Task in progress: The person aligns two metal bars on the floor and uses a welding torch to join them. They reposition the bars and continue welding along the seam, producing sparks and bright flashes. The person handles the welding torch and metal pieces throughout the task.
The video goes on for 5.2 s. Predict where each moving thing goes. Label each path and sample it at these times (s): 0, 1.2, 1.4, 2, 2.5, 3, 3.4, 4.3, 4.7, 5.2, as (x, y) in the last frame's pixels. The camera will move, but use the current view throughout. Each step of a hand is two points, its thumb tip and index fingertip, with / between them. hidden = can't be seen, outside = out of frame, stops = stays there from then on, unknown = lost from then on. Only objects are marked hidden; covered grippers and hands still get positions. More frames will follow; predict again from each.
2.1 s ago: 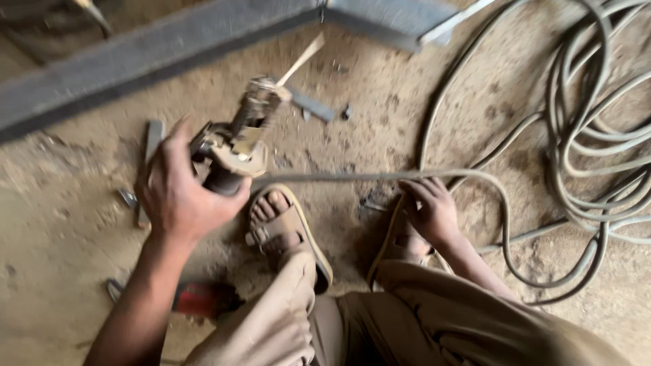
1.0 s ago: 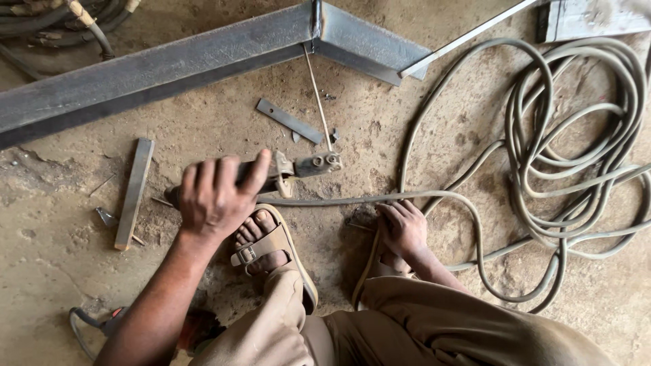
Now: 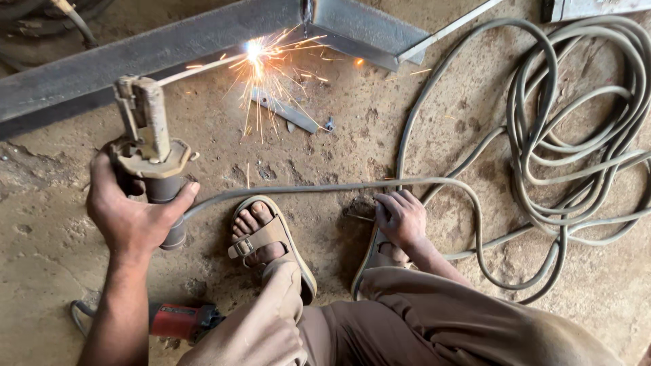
welding electrode holder with rod: (153, 158) (260, 144) (258, 141) (259, 136) (258, 132) (260, 134) (258, 135) (257, 133) (257, 131) (257, 127)
left hand: (192, 184)/(132, 155) (253, 143)/(237, 117) (250, 141)/(235, 119) (257, 139)/(243, 104) (255, 137)/(242, 101) (252, 138)/(239, 101) (247, 138)/(239, 102) (244, 141)/(231, 103) (241, 140)/(232, 100) (244, 145)/(230, 96)

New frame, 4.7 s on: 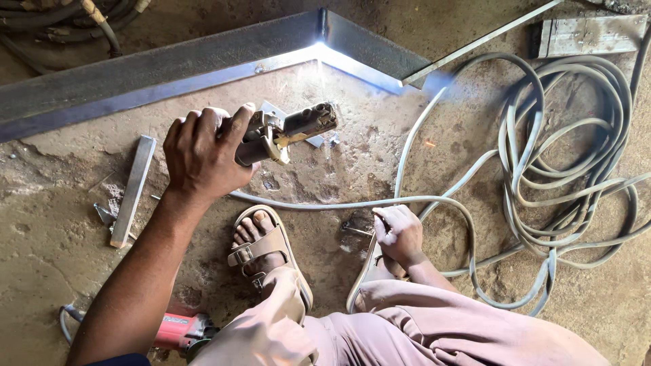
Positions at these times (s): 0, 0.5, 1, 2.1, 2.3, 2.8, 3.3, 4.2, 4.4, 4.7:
welding electrode holder with rod: (269, 136) (268, 134) (268, 131) (262, 131) (262, 131) (263, 128) stops
left hand: (252, 145)/(248, 106) (254, 150)/(246, 102) (256, 149)/(246, 99) (246, 145)/(238, 97) (247, 144)/(238, 98) (249, 142)/(239, 96) (248, 143)/(233, 92) (252, 140)/(241, 92) stops

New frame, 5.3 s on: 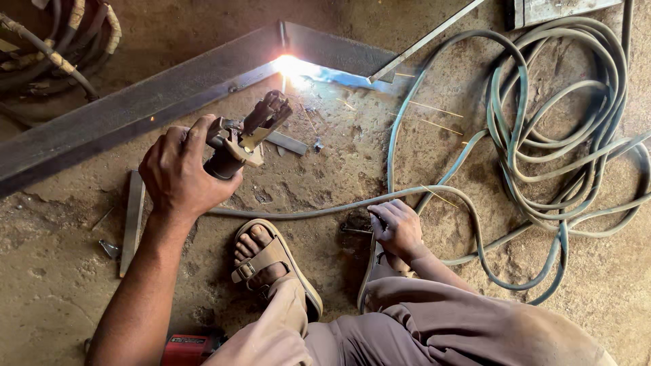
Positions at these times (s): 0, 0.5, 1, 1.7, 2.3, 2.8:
left hand: (231, 159)/(210, 114) (232, 157)/(206, 114) (229, 156)/(207, 115) (241, 158)/(216, 122) (236, 162)/(222, 125) (237, 161)/(223, 123)

